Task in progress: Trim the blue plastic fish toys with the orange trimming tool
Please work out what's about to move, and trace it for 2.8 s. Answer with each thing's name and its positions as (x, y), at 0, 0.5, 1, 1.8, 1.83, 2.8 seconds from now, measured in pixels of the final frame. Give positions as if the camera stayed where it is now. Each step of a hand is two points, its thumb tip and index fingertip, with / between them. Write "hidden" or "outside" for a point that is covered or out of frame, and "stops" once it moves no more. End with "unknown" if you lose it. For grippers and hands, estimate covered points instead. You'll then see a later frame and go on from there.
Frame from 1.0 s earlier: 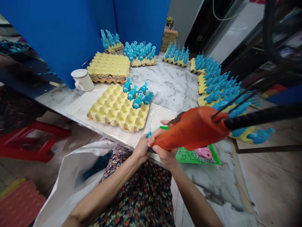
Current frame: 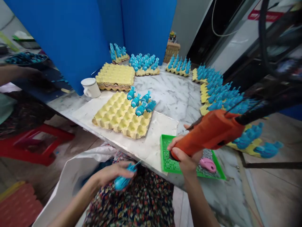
orange electric trimming tool: (208, 134) (202, 134) (205, 136) (212, 144) stops
blue plastic fish toy: (141, 109) (141, 107) (146, 122) (156, 155) (157, 155) (157, 159)
left hand: (134, 174)/(136, 174) (145, 115)/(141, 108) unknown
right hand: (173, 145)/(183, 130) (172, 145)/(180, 133) (178, 142)/(181, 143) (181, 146)/(187, 144) (182, 146)/(187, 145) (166, 148)/(166, 148)

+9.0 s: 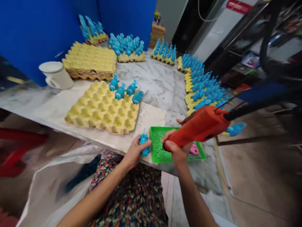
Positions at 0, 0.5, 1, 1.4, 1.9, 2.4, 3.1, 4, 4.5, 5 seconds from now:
orange electric trimming tool: (198, 127) (195, 130) (206, 135) (232, 141) (206, 133) (220, 125) (198, 133) (229, 144) (225, 143) (224, 145)
left hand: (153, 140)/(149, 138) (153, 139)/(148, 139) (153, 137)/(148, 138) (152, 136)/(148, 138) (152, 136)/(148, 136) (158, 145)/(153, 144) (153, 137)/(150, 139) (151, 134)/(147, 138) stops
right hand: (167, 138)/(171, 135) (166, 137)/(174, 129) (171, 138)/(172, 139) (167, 147)/(168, 144) (158, 144)/(158, 143) (164, 152)/(162, 142) (166, 142)/(170, 138) (167, 149)/(165, 145) (162, 150)/(161, 147) (159, 149)/(158, 145)

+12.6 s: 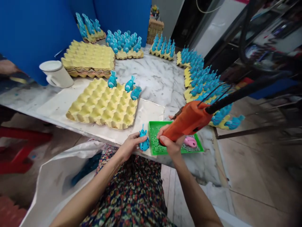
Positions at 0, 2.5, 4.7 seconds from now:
orange electric trimming tool: (186, 123) (202, 119) (206, 124)
right hand: (161, 135)/(167, 129) (161, 138)/(164, 137) (157, 148)/(158, 147)

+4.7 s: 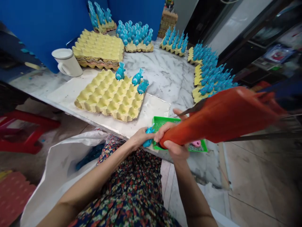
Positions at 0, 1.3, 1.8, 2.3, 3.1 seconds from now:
orange electric trimming tool: (217, 119) (223, 134) (213, 129) (204, 123) (200, 117)
blue plastic fish toy: (149, 137) (148, 133) (124, 143) (96, 153) hidden
blue plastic fish toy: (120, 73) (120, 73) (120, 73) (120, 73) (121, 64)
left hand: (161, 136)/(157, 136) (155, 128)/(152, 129) unknown

